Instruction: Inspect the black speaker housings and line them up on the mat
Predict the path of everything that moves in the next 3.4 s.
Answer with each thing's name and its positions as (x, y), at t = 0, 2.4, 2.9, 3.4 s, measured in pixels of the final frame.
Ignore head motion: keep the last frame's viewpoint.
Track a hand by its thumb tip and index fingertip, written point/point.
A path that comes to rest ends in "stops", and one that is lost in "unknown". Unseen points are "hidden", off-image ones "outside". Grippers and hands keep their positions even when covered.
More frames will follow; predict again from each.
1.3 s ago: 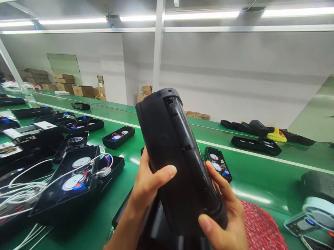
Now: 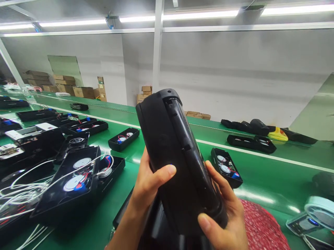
black speaker housing: (179, 163) (218, 145) (213, 153) (236, 161)
left hand: (175, 165)/(165, 133) (236, 149)/(218, 130) (226, 160)/(216, 151) (244, 247)/(210, 208)

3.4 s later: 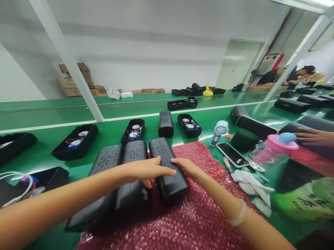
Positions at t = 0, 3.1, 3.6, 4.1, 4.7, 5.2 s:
black speaker housing: (168, 169) hidden (192, 200) (185, 178) (187, 187) (187, 181)
black speaker housing: hidden hidden hidden (150, 124) (152, 128) (156, 129)
black speaker base with wiring: (133, 132) (133, 132) (133, 132) (133, 132) (134, 141) (144, 140)

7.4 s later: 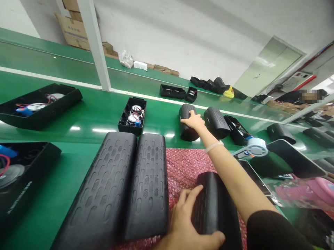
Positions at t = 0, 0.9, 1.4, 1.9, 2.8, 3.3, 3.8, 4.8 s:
black speaker housing: (215, 212) (220, 209) outside outside (248, 247) (245, 236) hidden hidden
black speaker housing: (188, 122) (194, 122) (200, 162) (188, 176) (188, 176) hidden hidden hidden
black speaker base with wiring: (189, 135) (196, 135) (204, 194) (188, 215) (188, 215) hidden hidden hidden
left hand: (220, 242)/(201, 187) outside/(201, 187) outside/(256, 208) outside/(245, 196) outside/(238, 195) unknown
right hand: (182, 119)/(191, 113) (193, 118)/(197, 117) (191, 155)/(211, 140) (235, 163)/(233, 167) (267, 236)/(265, 208) unknown

